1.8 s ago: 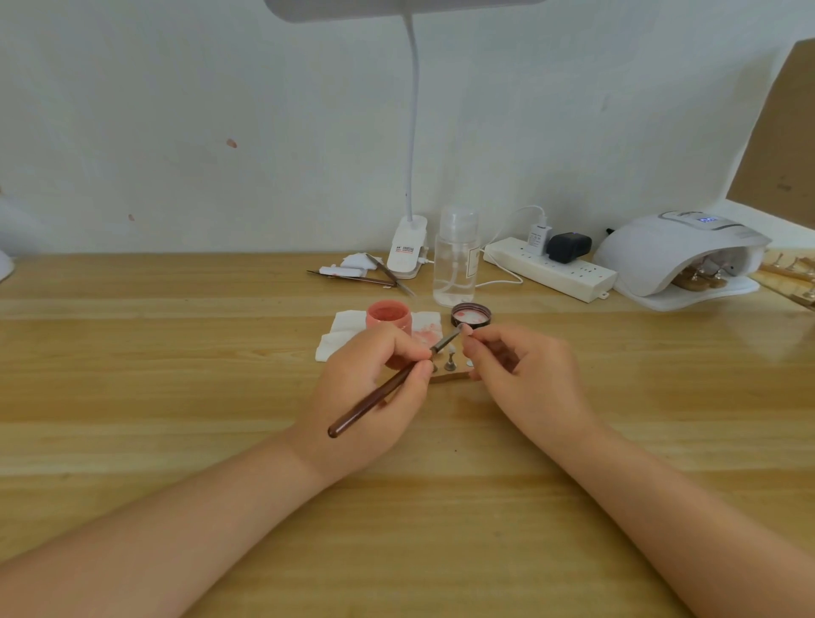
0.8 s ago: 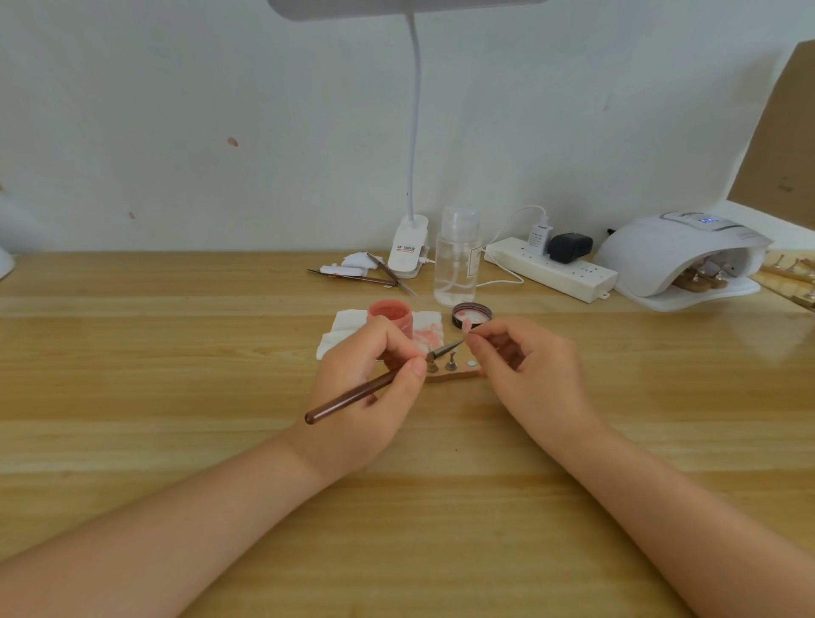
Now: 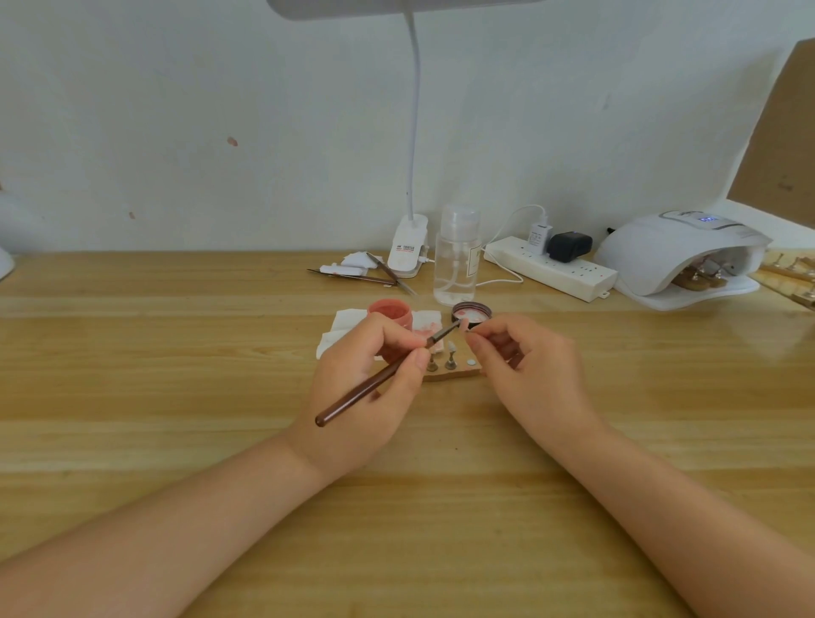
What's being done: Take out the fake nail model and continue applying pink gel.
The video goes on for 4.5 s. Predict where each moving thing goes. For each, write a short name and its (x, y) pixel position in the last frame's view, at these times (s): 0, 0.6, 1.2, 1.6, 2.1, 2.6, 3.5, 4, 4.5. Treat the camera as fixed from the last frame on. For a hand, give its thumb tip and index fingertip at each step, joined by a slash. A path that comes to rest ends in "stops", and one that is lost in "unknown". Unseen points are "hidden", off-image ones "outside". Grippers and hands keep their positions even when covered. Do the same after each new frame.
brown-handled nail brush: (390, 371) (386, 360) (385, 361) (389, 374) (391, 374) (385, 373) (393, 369) (381, 374) (362, 343)
left hand: (425, 350)/(427, 347) (425, 337)/(431, 337) (425, 338)/(432, 335) (430, 355)/(430, 357) (428, 355)/(433, 356) (424, 352)/(425, 356) (430, 357)/(436, 352) (419, 350)/(426, 357) (408, 322)/(403, 336)

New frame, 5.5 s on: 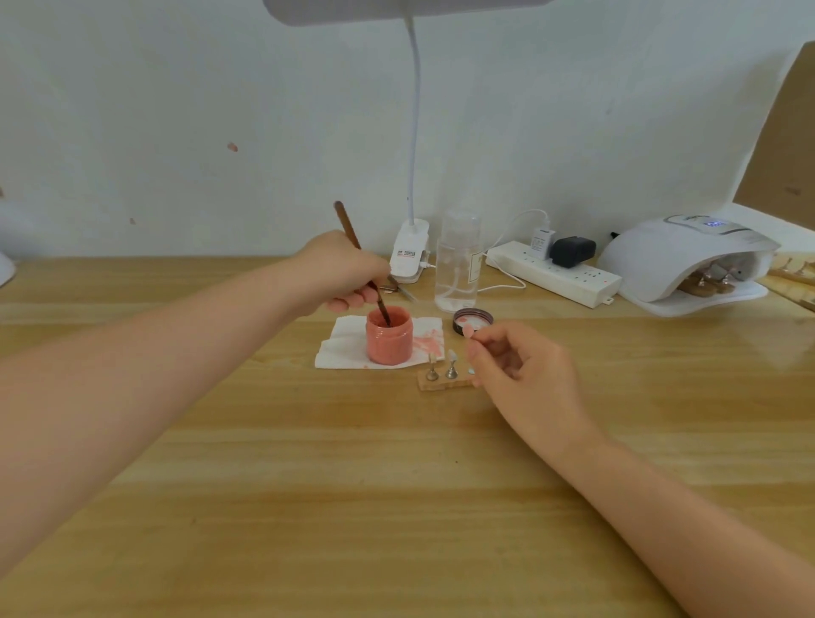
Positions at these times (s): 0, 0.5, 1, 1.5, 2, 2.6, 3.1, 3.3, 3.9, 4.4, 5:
brown-handled nail brush: (364, 265) (314, 283) (294, 280) (285, 282) (288, 285) (344, 275) (312, 278) (307, 285) (289, 281) (390, 362) (390, 385)
left hand: (374, 276)/(375, 284) (330, 290)/(327, 292) (308, 286)/(307, 289) (305, 288)/(303, 292) (309, 291)/(309, 294) (367, 282)/(369, 286) (333, 281)/(335, 287) (327, 288)/(326, 294) (314, 274)/(316, 281) (429, 343)/(433, 345) (420, 365)/(422, 375)
right hand: (465, 345)/(465, 344) (462, 348)/(461, 351) (464, 349)/(464, 356) (465, 351)/(463, 357) (464, 351)/(462, 359) (461, 351)/(462, 359) (461, 351)/(462, 360) (460, 351)/(461, 359) (461, 350)/(462, 358) (464, 347)/(463, 351) (466, 348)/(466, 347)

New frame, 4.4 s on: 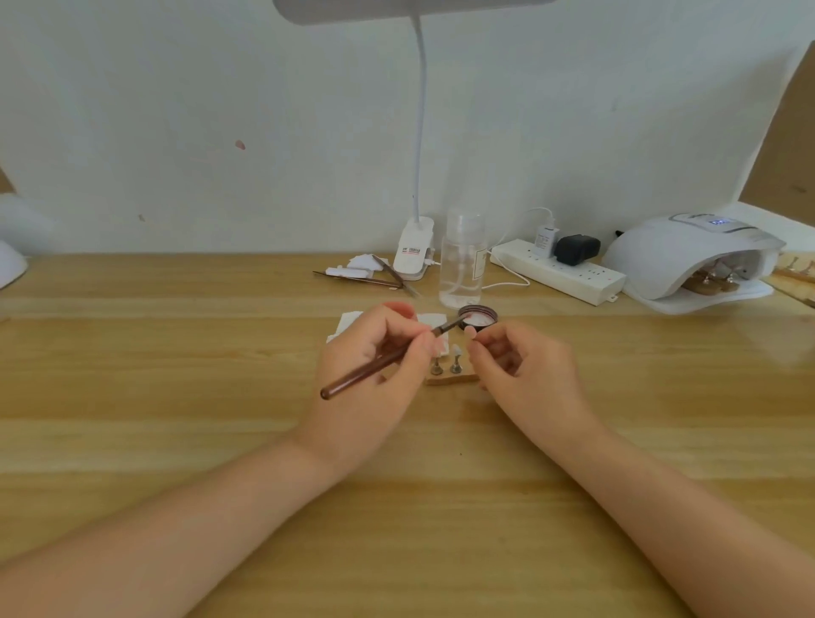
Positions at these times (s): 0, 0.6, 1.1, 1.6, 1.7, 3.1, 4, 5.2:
brown-handled nail brush: (396, 354) (396, 378) (403, 370) (408, 371) (409, 374) (391, 361) (405, 369) (388, 374)
left hand: (435, 336)/(439, 338) (426, 358)/(428, 368) (433, 355)/(440, 358) (444, 359)/(450, 343) (445, 362)/(450, 348) (430, 341)/(438, 343) (439, 359)/(444, 348) (419, 353)/(426, 355)

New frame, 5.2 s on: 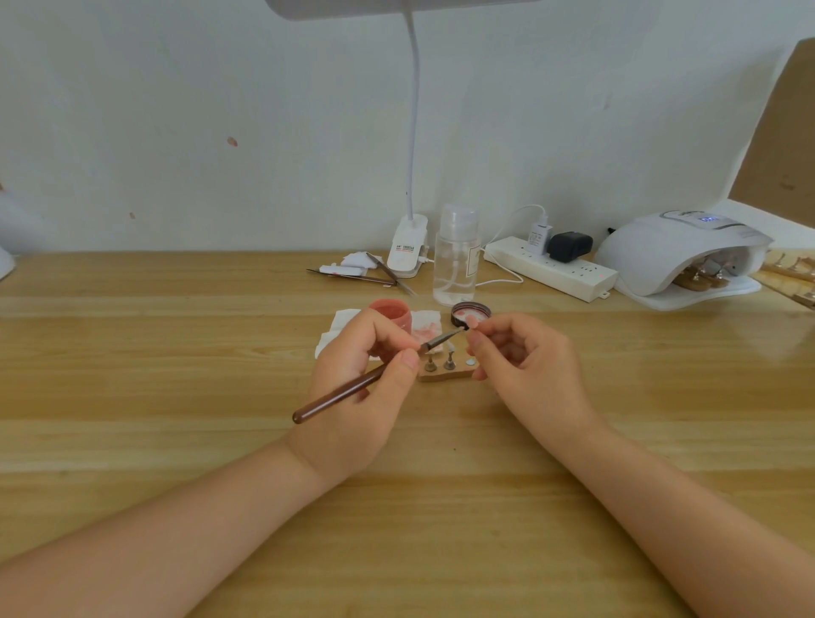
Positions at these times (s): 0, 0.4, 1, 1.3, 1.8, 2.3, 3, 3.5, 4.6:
left hand: (412, 349)/(419, 351) (415, 355)/(415, 363) (423, 346)/(427, 347) (421, 359)/(422, 364) (425, 357)/(434, 358) (427, 358)/(426, 362) (418, 340)/(426, 346) (417, 344)/(422, 357) (423, 350)/(430, 346)

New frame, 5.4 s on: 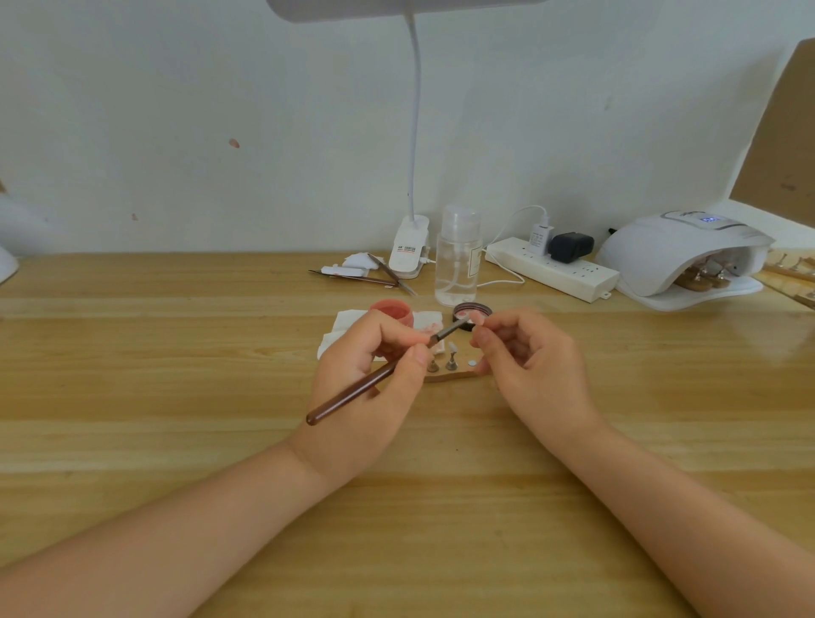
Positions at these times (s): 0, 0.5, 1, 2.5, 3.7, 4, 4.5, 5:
brown-handled nail brush: (388, 368) (386, 362) (414, 377) (379, 364) (396, 362) (392, 368) (385, 365) (366, 348)
fake nail on small metal stand: (480, 321) (486, 316) (486, 314) (501, 307) (485, 312) (485, 314) (492, 312) (477, 317)
left hand: (426, 347)/(440, 343) (425, 339)/(435, 333) (445, 359)/(461, 341) (410, 344)/(422, 337) (426, 341)/(439, 343) (422, 341)/(437, 346) (413, 340)/(430, 347) (385, 324)/(396, 329)
right hand: (471, 332)/(473, 325) (480, 318)/(481, 315) (478, 325)/(478, 318) (490, 310)/(487, 306) (476, 319)/(480, 315) (477, 319)/(481, 315) (481, 318)/(486, 314) (471, 325)/(472, 324)

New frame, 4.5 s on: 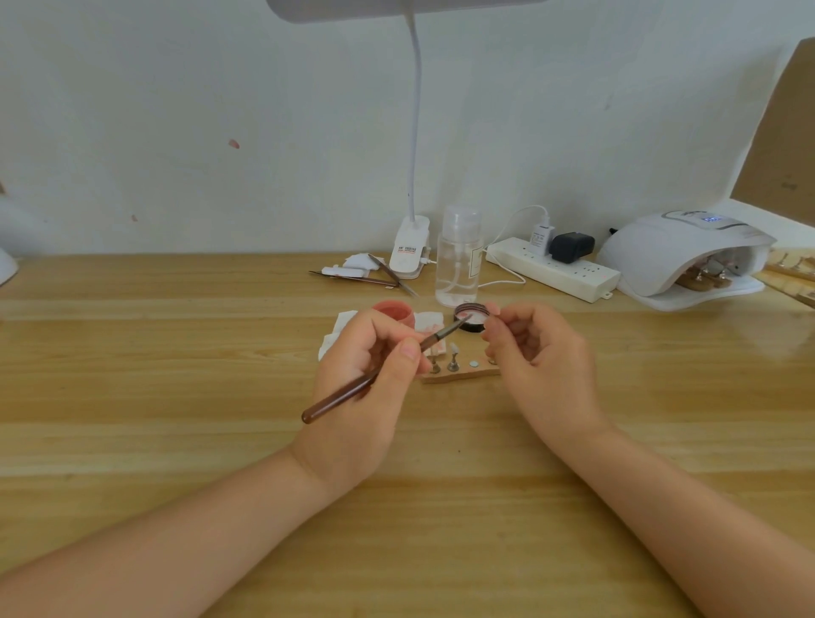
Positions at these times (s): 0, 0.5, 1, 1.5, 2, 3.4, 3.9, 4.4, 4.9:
brown-handled nail brush: (387, 367) (367, 349) (372, 351) (372, 351) (372, 351) (373, 267) (317, 270) (297, 267) (288, 271)
fake nail on small metal stand: (494, 313) (479, 319) (471, 351) (472, 352) hidden hidden hidden hidden hidden
clear fake nail on small metal stand: (453, 359) (453, 359) (453, 359) (453, 359) (449, 355) (449, 345) (450, 344) (450, 344) (455, 340)
left hand: (415, 341)/(432, 349) (387, 325)/(398, 330) (392, 327)/(403, 332) (391, 328)/(402, 333) (390, 328)/(401, 333) (380, 275)/(376, 292) (327, 272)/(332, 276) (310, 261)/(314, 270) (293, 256)/(299, 268)
right hand: (483, 319)/(488, 315) (473, 326)/(474, 325) (468, 346)/(465, 356) (459, 347)/(486, 383) (444, 351)/(453, 366) (452, 358)/(451, 357) (454, 354)/(453, 352) stops

